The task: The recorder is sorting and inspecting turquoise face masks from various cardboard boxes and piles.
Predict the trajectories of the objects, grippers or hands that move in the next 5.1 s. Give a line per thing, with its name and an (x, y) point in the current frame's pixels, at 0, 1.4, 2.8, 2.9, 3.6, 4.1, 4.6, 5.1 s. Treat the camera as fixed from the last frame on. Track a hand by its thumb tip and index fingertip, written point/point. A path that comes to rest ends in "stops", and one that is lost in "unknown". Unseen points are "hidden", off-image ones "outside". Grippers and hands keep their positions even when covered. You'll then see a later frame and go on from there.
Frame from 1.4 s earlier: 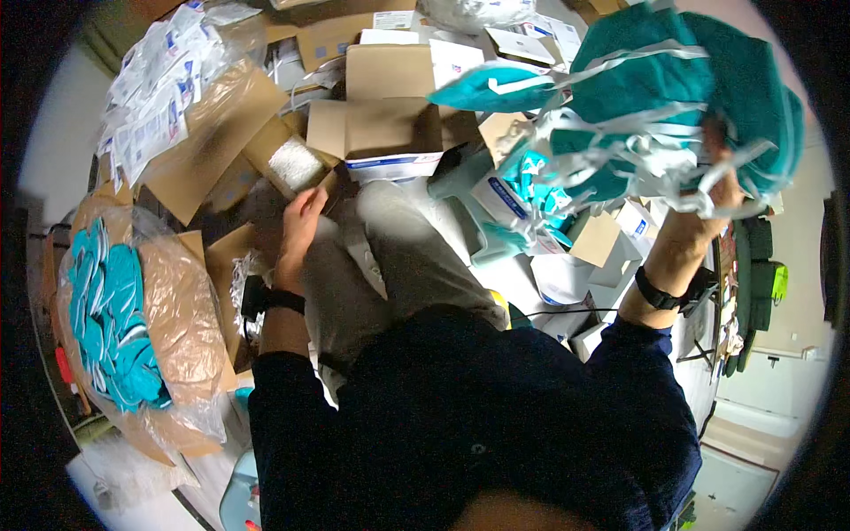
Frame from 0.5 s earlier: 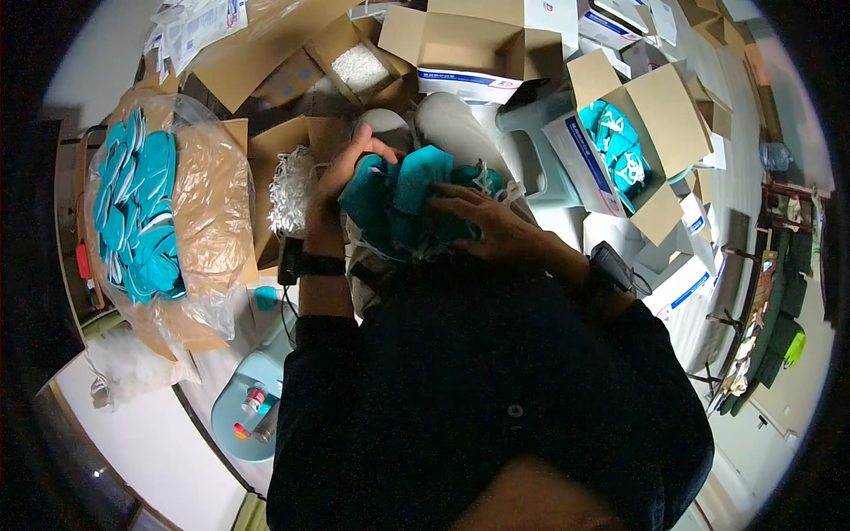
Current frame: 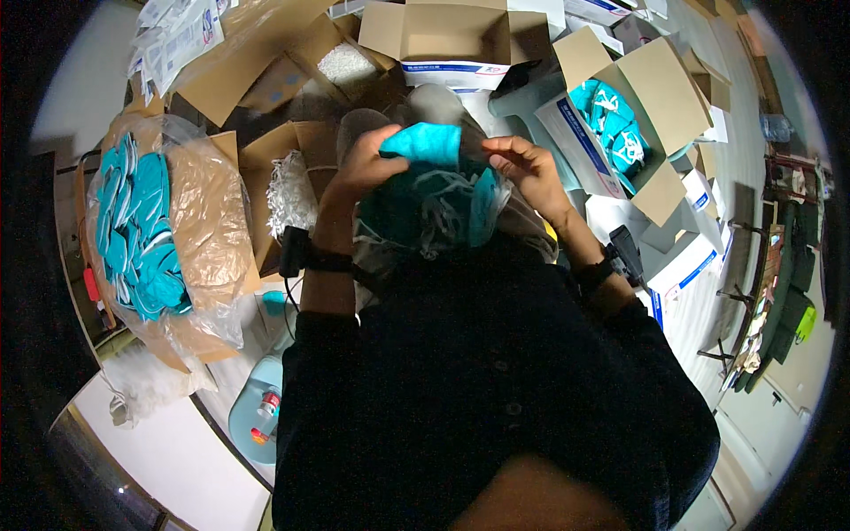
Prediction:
turquoise face mask: (422, 142) (488, 45) (447, 106) (450, 106) (490, 141) (480, 167) (550, 140) (507, 161)
left hand: (404, 166)/(411, 143) (466, 100)/(463, 106) (427, 129)/(440, 155) (430, 129)/(441, 157) (433, 194)/(438, 220) (396, 151)/(428, 153) (383, 133)/(399, 146) (379, 155)/(358, 158)
right hand: (494, 162)/(486, 147) (519, 53)/(521, 47) (442, 132)/(450, 135) (444, 131)/(453, 132) (501, 66)/(512, 74) (500, 151)/(491, 142) (600, 112)/(553, 101) (495, 110)/(483, 124)

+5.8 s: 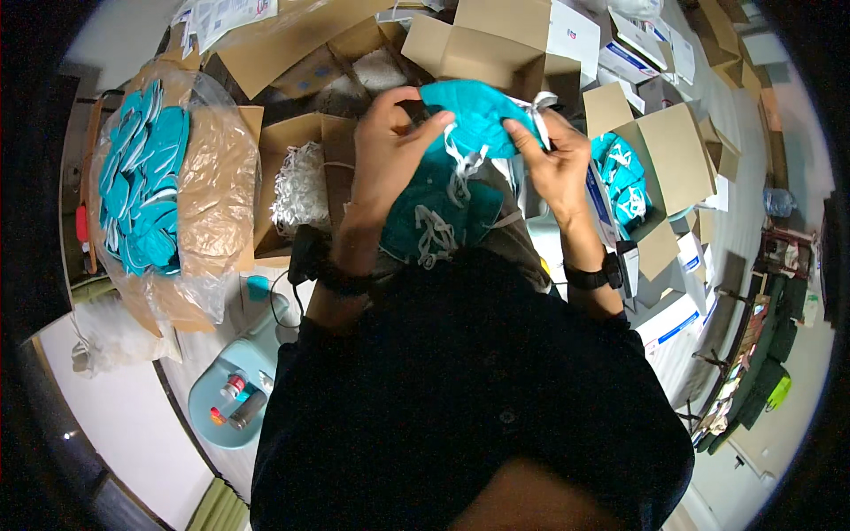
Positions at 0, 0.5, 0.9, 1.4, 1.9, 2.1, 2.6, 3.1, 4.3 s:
turquoise face mask: (521, 183) (540, 159) (517, 167) (555, 177) hidden hidden hidden (496, 161) (511, 184)
turquoise face mask: (478, 115) (515, 91) (515, 90) (505, 125) (454, 120) (451, 125) (452, 120) (460, 126) (457, 135)
left hand: (445, 122)/(433, 107) (468, 121)/(465, 127) (480, 154)/(482, 157) (428, 120)/(452, 146) (441, 130)/(452, 160) (442, 144)/(456, 162) (465, 148)/(474, 163) (463, 159)/(482, 169) (487, 163)/(493, 191)
right hand: (508, 130)/(514, 127) (546, 97)/(542, 101) (546, 97)/(542, 103) (561, 105)/(555, 108) (459, 138)/(455, 144) (464, 143)/(464, 145) (471, 116)/(474, 131) (480, 119)/(481, 118) (512, 75)/(508, 90)

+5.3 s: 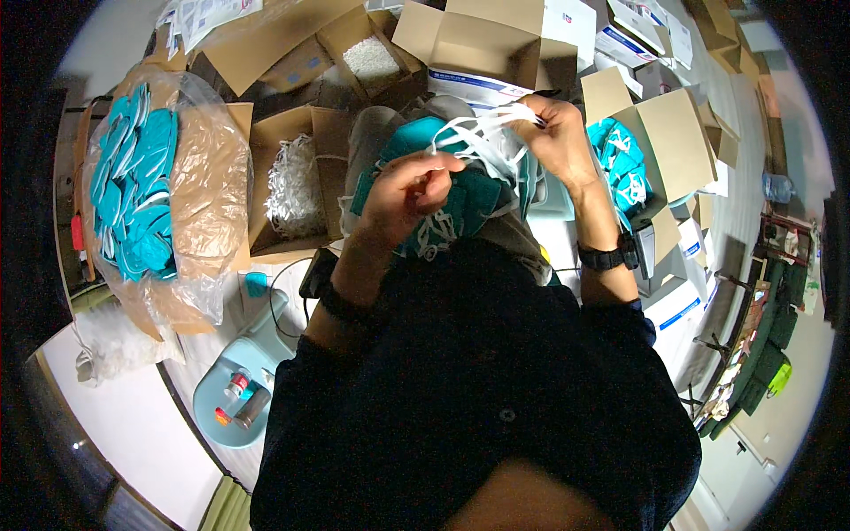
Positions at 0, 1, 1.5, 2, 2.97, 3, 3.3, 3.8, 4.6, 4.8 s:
turquoise face mask: (491, 149) (489, 136) (536, 177) (525, 195) hidden hidden hidden hidden hidden hidden
turquoise face mask: hidden (415, 218) (415, 218) (426, 215) (469, 122) (472, 117) (478, 105) (478, 95) (460, 105) (451, 122)
left hand: (428, 155)/(445, 176) (382, 91)/(385, 83) (428, 131)/(419, 126) (420, 204)/(415, 185) (407, 119)/(404, 108) (410, 114)/(406, 105) (447, 126)/(438, 117) (484, 148)/(481, 139) (432, 119)/(458, 164) (446, 129)/(466, 169)
right hand: (507, 126)/(507, 119) (587, 119)/(546, 96) (602, 137)/(577, 127) (510, 155)/(500, 157) (525, 139)/(537, 150) (527, 136)/(540, 149) (534, 115)/(541, 138) (529, 104)/(532, 120) (558, 111)/(548, 111) (503, 116)/(485, 108)

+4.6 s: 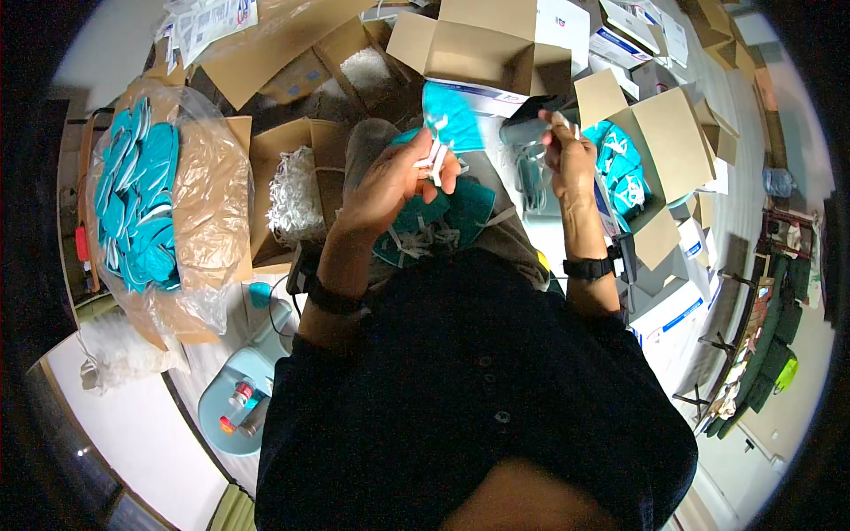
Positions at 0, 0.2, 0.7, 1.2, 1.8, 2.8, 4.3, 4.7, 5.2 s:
turquoise face mask: (452, 117) (444, 134) (441, 133) (510, 182) (516, 190) hidden hidden hidden hidden
turquoise face mask: hidden hidden hidden hidden (402, 199) (493, 130) (527, 119) (502, 157) (464, 144)
left hand: (424, 131)/(452, 175) (439, 141)/(460, 179) (469, 147)/(471, 174) (450, 201)/(459, 222) (374, 170)/(377, 175) (453, 149)/(444, 143) (426, 184)/(429, 206) (449, 204)/(444, 222) (459, 198)/(456, 218)
right hand: (551, 118)/(542, 118) (494, 126)/(477, 118) (481, 119)/(487, 121) (521, 109)/(524, 113) (554, 145)/(549, 150) (515, 130)/(509, 124) (548, 117)/(554, 132) (569, 125)/(560, 130) (462, 196)/(453, 188)

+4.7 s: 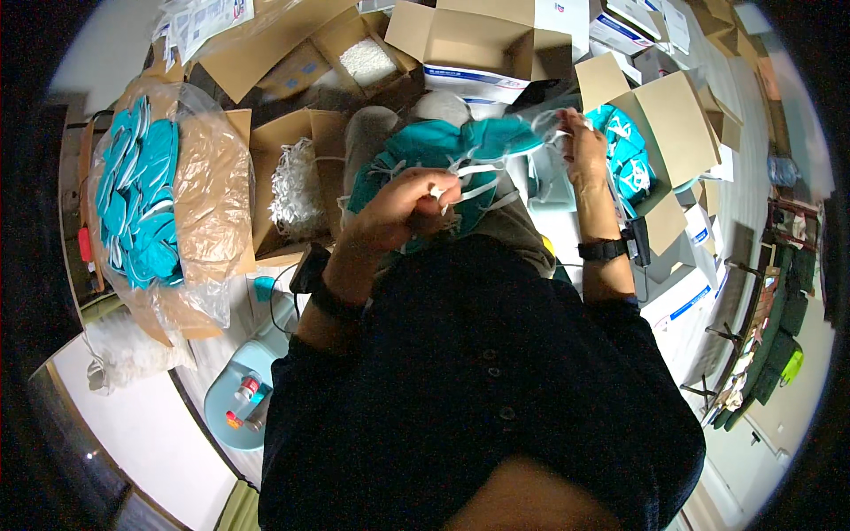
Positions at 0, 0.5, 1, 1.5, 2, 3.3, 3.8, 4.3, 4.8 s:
turquoise face mask: (502, 137) (463, 125) (463, 133) (522, 168) (511, 188) hidden hidden hidden hidden
turquoise face mask: (425, 141) (425, 141) (425, 141) (425, 141) (425, 141) (495, 76) (490, 67) (530, 65) (476, 115)
left hand: (450, 186)/(444, 204) (460, 180)/(457, 201) (473, 152)/(467, 177) (466, 213)/(467, 236) (406, 164)/(424, 178) (429, 91)/(435, 101) (495, 127)/(496, 119) (442, 140)/(451, 152) (447, 128)/(461, 158)
right hand: (570, 107)/(561, 113) (462, 177)/(453, 170) (470, 142)/(466, 135) (526, 98)/(544, 105) (546, 154)/(544, 163) (529, 104)/(535, 132) (524, 91)/(534, 120) (554, 89)/(563, 117) (530, 100)/(512, 97)

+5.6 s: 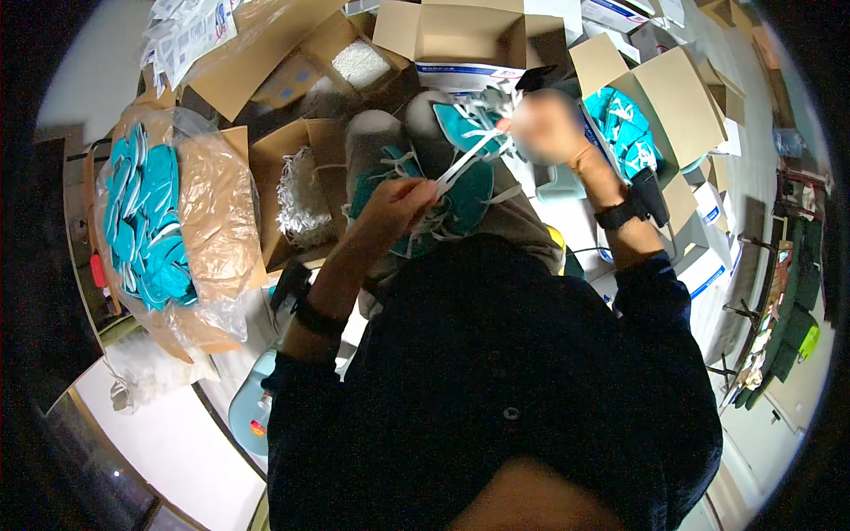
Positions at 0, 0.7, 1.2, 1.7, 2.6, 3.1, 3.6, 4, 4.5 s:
turquoise face mask: (467, 129) (478, 131) (512, 124) hidden hidden hidden hidden hidden hidden
turquoise face mask: (467, 194) (467, 194) (466, 186) (495, 89) (482, 73) (528, 66) (509, 125) (488, 73) (452, 96)
left hand: (429, 186)/(426, 210) (367, 159)/(377, 178) (430, 141)/(455, 140) (459, 121)/(464, 121) (502, 131)/(494, 122) (473, 161)/(472, 170) (445, 118)/(476, 143) (481, 132)/(482, 154) (454, 135)/(460, 157)
right hand: (503, 123)/(507, 116) (570, 104)/(550, 114) (487, 170)/(495, 161) (562, 97)/(565, 116) (539, 85)/(540, 103) (575, 78)/(579, 96) (565, 93)/(549, 94) (475, 123)/(472, 134) (470, 115)/(503, 119)

